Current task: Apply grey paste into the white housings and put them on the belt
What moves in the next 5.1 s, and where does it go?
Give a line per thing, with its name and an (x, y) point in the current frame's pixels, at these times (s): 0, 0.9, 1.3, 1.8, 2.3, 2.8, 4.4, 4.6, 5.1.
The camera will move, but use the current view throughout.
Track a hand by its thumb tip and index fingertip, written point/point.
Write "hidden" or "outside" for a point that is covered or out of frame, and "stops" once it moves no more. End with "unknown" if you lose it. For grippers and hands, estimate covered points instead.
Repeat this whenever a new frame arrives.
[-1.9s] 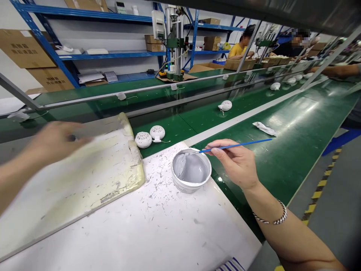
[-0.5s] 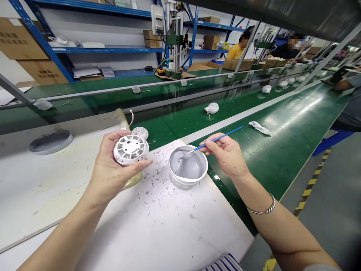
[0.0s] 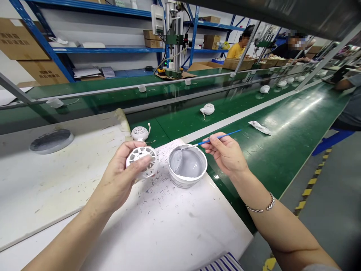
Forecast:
blue paint brush: (210, 140) (197, 147) (214, 205) (238, 166) (206, 193) (202, 203) (227, 138) (221, 140) (215, 141)
white round housing: (142, 162) (146, 176) (144, 175) (148, 181) (163, 207) (160, 184) hidden hidden hidden
white round housing: (139, 134) (139, 134) (139, 134) (139, 134) (139, 134) (139, 134) (139, 134) (142, 134) (131, 123)
left hand: (151, 154)/(145, 148) (146, 150)/(155, 158) (145, 150)/(153, 159) (144, 153)/(159, 164) (160, 179)/(175, 185) (172, 185)/(166, 165) (98, 136)/(98, 133) (140, 140)/(145, 139) (131, 116)/(136, 113)
right hand: (209, 135)/(211, 139) (189, 147)/(193, 147) (185, 193)/(172, 208) (210, 166)/(209, 163) (179, 191)/(172, 193) (192, 194)/(173, 188) (208, 142)/(207, 139) (204, 144)/(201, 144) (198, 146)/(197, 144)

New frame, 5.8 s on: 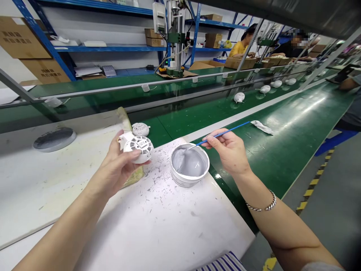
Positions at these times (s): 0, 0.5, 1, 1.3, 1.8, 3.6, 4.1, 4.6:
blue paint brush: (217, 135) (217, 136) (215, 137) (206, 155) (223, 207) (203, 212) (228, 159) (238, 140)
white round housing: (139, 148) (143, 161) (150, 175) (151, 180) (147, 179) (143, 183) hidden hidden
left hand: (143, 151)/(129, 128) (152, 164)/(139, 144) (150, 152)/(157, 158) (151, 155)/(161, 161) (148, 154)/(158, 161) (158, 189)/(150, 170) unknown
right hand: (205, 136)/(209, 137) (210, 134)/(212, 137) (213, 133)/(214, 137) (197, 155)/(202, 154) (195, 199)/(188, 205) (197, 192)/(178, 193) (210, 147)/(200, 140) (211, 144)/(207, 140)

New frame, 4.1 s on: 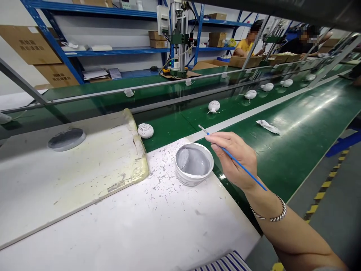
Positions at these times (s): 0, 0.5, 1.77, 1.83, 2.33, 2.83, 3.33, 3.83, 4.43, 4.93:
blue paint brush: (232, 157) (242, 140) (227, 139) (228, 139) (221, 141) (214, 138) (218, 136) (207, 138) (229, 192) (240, 165)
white round housing: (146, 131) (146, 131) hidden hidden (122, 126) (144, 142) (162, 157) (162, 175) (158, 177) (160, 181)
right hand: (214, 146)/(204, 139) (215, 144)/(211, 139) (212, 142)/(209, 142) (211, 143)/(208, 143) (208, 146)/(205, 146) (212, 132)/(214, 137) (217, 131)/(218, 135) (211, 132)/(211, 136) (200, 184)/(195, 189) (223, 169)/(230, 166)

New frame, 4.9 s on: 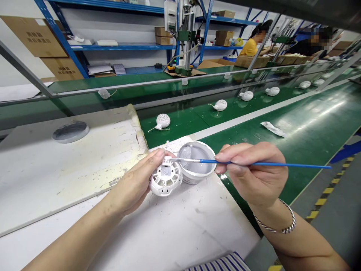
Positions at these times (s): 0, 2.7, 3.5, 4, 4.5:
blue paint brush: (248, 163) (234, 139) (221, 134) (219, 136) (217, 134)
white round housing: (163, 120) hidden (130, 122) (144, 141) (156, 154)
right hand: (229, 167)/(239, 164) (214, 143)/(212, 138) (211, 137)/(212, 137) (212, 136)/(213, 137) (217, 128)/(220, 133)

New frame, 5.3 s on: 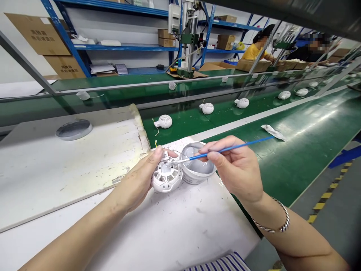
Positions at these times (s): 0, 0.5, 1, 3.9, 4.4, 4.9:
blue paint brush: (220, 151) (252, 195) (217, 205) (230, 140) (223, 138) (223, 136)
white round housing: (166, 173) (165, 173) (174, 213) hidden hidden hidden
white round housing: (165, 121) (165, 121) (165, 121) hidden (133, 128) (150, 144)
left hand: (164, 145)/(177, 157) (163, 150)/(175, 160) (171, 169)/(194, 192) unknown
right hand: (206, 153)/(212, 151) (213, 185)/(207, 194) (187, 198)/(181, 189) (212, 146)/(213, 146) (221, 131)/(222, 137) (221, 130)/(223, 134)

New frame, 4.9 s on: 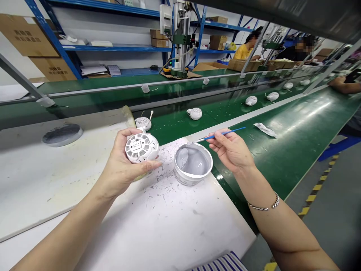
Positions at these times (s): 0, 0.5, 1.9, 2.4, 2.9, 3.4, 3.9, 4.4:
blue paint brush: (215, 136) (214, 135) (219, 150) (258, 138) (238, 142) (229, 150) (217, 139) (218, 139)
white round housing: (142, 148) (153, 166) (159, 170) hidden hidden hidden hidden hidden
white round housing: (143, 123) (143, 123) (143, 123) (143, 123) (143, 123) (145, 124) (120, 109) (137, 144)
left hand: (159, 165)/(140, 135) (154, 150)/(159, 148) (161, 165)/(162, 153) unknown
right hand: (214, 131)/(216, 134) (216, 128)/(217, 134) (198, 152)/(206, 154) (232, 134)/(239, 134) (215, 143)/(220, 143) (208, 154)/(209, 154) (212, 136)/(215, 140) (213, 135)/(218, 137)

